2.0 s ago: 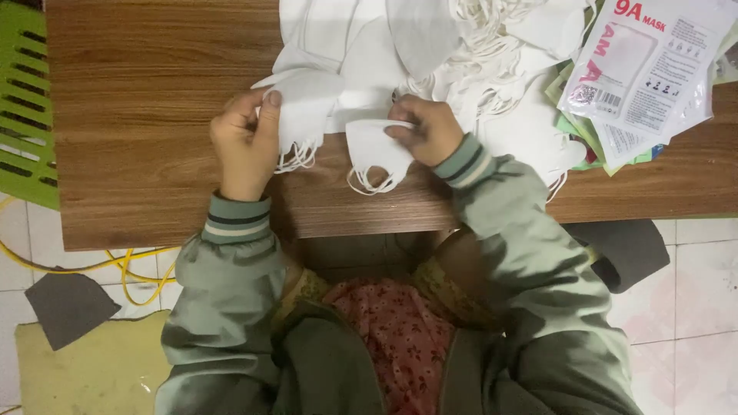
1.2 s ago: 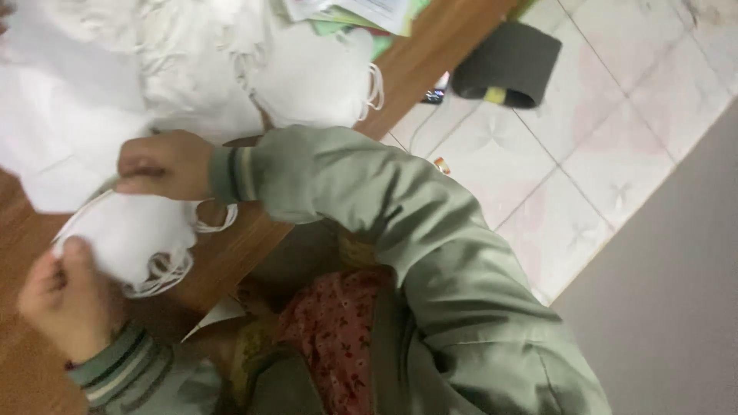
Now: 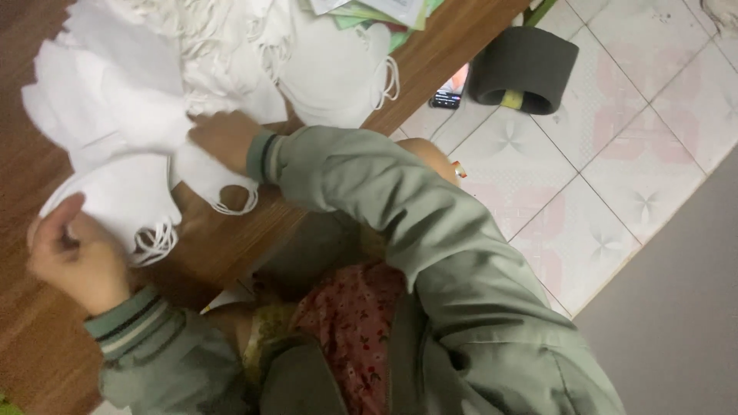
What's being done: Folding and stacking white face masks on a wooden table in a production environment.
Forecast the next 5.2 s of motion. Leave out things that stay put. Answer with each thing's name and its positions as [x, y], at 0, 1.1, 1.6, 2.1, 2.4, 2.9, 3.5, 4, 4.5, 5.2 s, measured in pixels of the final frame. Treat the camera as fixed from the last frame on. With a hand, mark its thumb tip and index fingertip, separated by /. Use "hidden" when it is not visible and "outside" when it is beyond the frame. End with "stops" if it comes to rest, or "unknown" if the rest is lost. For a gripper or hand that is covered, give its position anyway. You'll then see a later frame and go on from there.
stack of white face masks: [118, 205] [134, 210] [171, 227] [171, 232] [172, 234] [169, 237] [170, 242] [167, 243] [172, 244] [166, 239]
white face mask: [210, 171] [192, 198] hidden hidden hidden hidden hidden hidden hidden hidden
left hand: [75, 226]/[81, 198] [90, 194]/[97, 192] [141, 202]/[143, 195] [140, 205]/[144, 202] [141, 206]/[141, 200] [137, 208]/[136, 201] [139, 213]/[138, 207] [136, 215]/[138, 210] [141, 218]/[141, 209] [127, 210]/[124, 214]
right hand: [198, 145]/[201, 143] [197, 165]/[197, 159] [184, 197]/[184, 192] [182, 205]/[181, 197] [182, 209]/[182, 202] [177, 214]/[177, 208] [178, 221]/[178, 213] stops

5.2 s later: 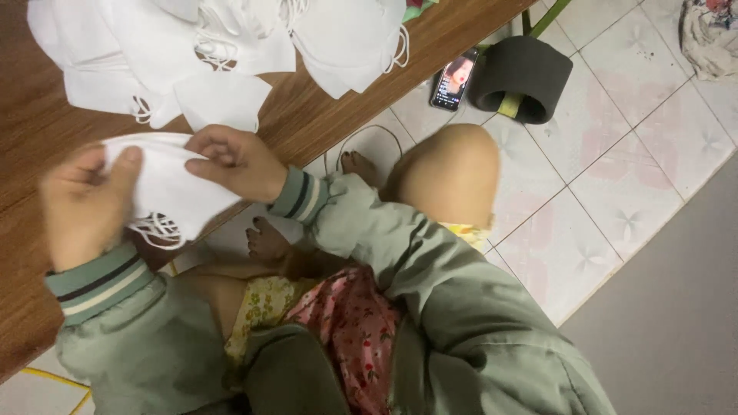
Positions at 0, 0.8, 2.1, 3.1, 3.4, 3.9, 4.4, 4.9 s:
stack of white face masks: [171, 184] [82, 127] [161, 126] [65, 109] [96, 115] [118, 128] [121, 121] [144, 131]
small bunch of white face masks: hidden hidden outside outside [156, 64] [73, 44] stops
white face mask: hidden hidden hidden hidden hidden [228, 90] [208, 56] [174, 115]
left hand: [135, 150]/[130, 154] outside [103, 96]/[131, 106] outside/[22, 106] [27, 113]/[50, 114] [48, 129]/[10, 105] [90, 134]/[92, 119] [125, 121]/[127, 115]
right hand: [189, 166]/[187, 154] [216, 73]/[206, 62] [169, 92]/[171, 85] outside [234, 53]/[228, 21] [233, 95]/[219, 59] [214, 14]/[216, 5] [182, 74]/[183, 68]

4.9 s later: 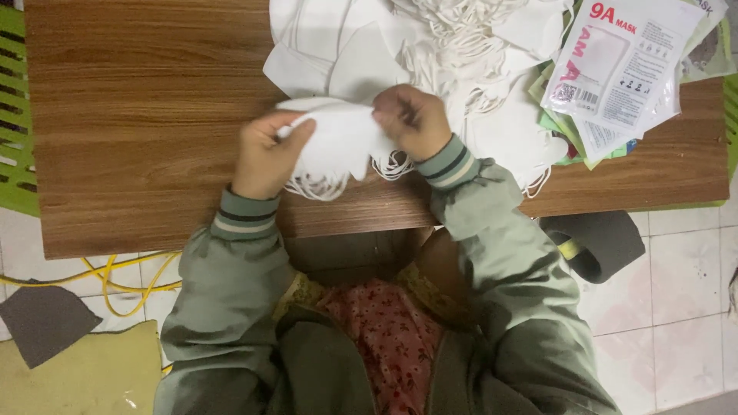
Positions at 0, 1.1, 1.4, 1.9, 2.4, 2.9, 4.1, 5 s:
stack of white face masks: [317, 138] [306, 131] [325, 147] [311, 133] [309, 133] [302, 121] stops
white face mask: hidden [383, 141] [360, 150] hidden hidden hidden hidden hidden
left hand: [311, 125]/[313, 118] [288, 116]/[289, 113] [327, 129]/[330, 127] [293, 118]/[293, 117] [289, 117]/[287, 116] [279, 110]/[275, 107] stops
right hand: [374, 112]/[375, 106] [396, 115]/[400, 111] [366, 125]/[372, 119] [385, 114]/[378, 92] [388, 119]/[393, 96] [419, 96]/[420, 94] [395, 123]/[391, 94] [402, 121]/[397, 94]

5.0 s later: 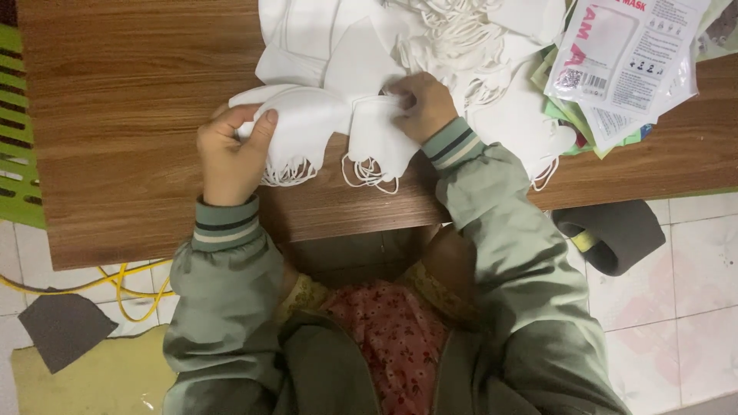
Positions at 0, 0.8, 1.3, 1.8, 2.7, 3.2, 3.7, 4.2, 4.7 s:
stack of white face masks: [297, 127] [308, 138] [321, 152] [296, 129] [304, 131] [324, 160] [306, 140] [317, 152] [324, 152]
white face mask: [381, 134] [372, 176] [353, 160] hidden hidden hidden hidden hidden hidden
white face mask: hidden hidden hidden [379, 135] [393, 138] [363, 163] hidden hidden hidden
white face mask: hidden hidden hidden hidden hidden hidden [385, 132] [387, 130] [386, 154]
left hand: [272, 111]/[269, 111] [289, 120]/[287, 118] [326, 139]/[318, 132] [270, 113]/[263, 112] [274, 112]/[271, 90] [318, 140]/[333, 133] [276, 121]/[274, 119] [290, 128]/[288, 125] [317, 125]/[322, 120]
right hand: [399, 118]/[392, 90] [376, 150]/[366, 138] [348, 139]/[349, 129] [382, 132]/[380, 94] [390, 119]/[402, 107] [355, 145]/[363, 134] [380, 109]/[384, 89] [392, 108]/[386, 92] [385, 130]/[380, 120]

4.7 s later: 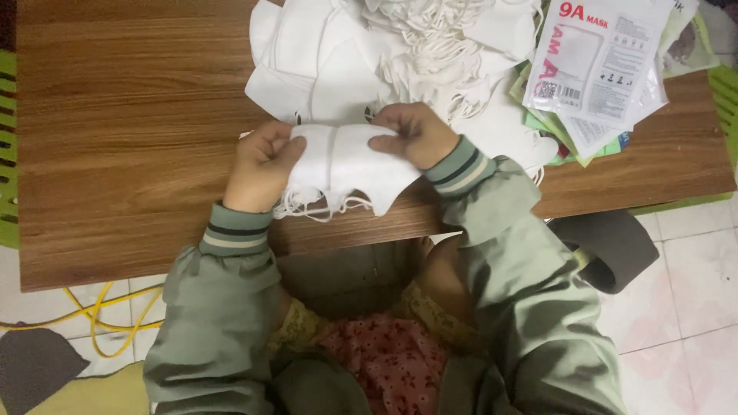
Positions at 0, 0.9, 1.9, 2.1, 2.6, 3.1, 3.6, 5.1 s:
stack of white face masks: [309, 166] [258, 134] [293, 162] [292, 163] [258, 133] [258, 135] [279, 138] [306, 157]
white face mask: [344, 83] [344, 83] [362, 170] [361, 173] hidden hidden hidden hidden
white face mask: hidden hidden [318, 76] [318, 76] [318, 76] [332, 79] [363, 113] [312, 140]
left hand: [302, 140]/[307, 135] [203, 105]/[209, 92] [307, 136]/[315, 133] [308, 135]/[317, 131] [209, 108]/[212, 93] [210, 108]/[214, 93] [239, 115]/[245, 101] [302, 140]/[287, 101]
right hand: [369, 142]/[364, 133] [323, 91]/[303, 57] [345, 137]/[345, 130] [340, 137]/[341, 133] [310, 90]/[300, 72] [357, 74]/[349, 73] [400, 101]/[395, 101] [339, 137]/[347, 96]

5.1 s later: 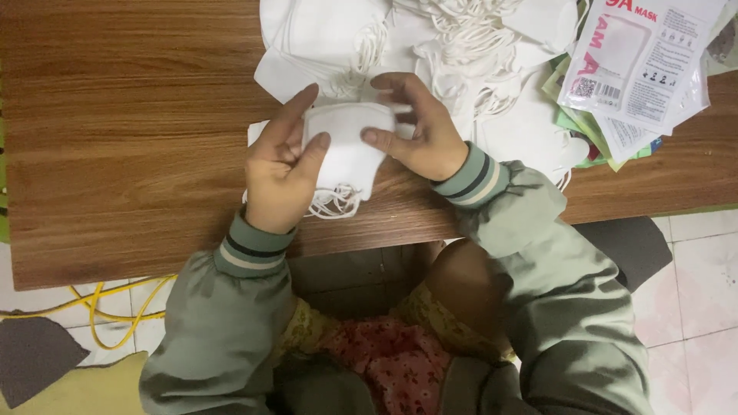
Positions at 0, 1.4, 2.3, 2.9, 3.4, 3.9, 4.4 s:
stack of white face masks: [329, 156] [316, 138] [283, 119] [297, 119] [302, 124] [307, 124] [294, 121]
white face mask: hidden [415, 77] [415, 77] [436, 97] [421, 99] [426, 99] [388, 101]
left hand: [327, 138]/[312, 94] [306, 124]/[313, 121] [247, 105]/[251, 115] [260, 109]/[264, 117] [270, 113]/[275, 110] [275, 113]/[280, 111] [268, 105]/[283, 101]
right hand: [365, 134]/[375, 88] [382, 158]/[380, 136] [416, 95]/[422, 40] [460, 64]/[483, 76] [422, 98]/[430, 46] [435, 94]/[441, 46] [414, 92]/[409, 66]

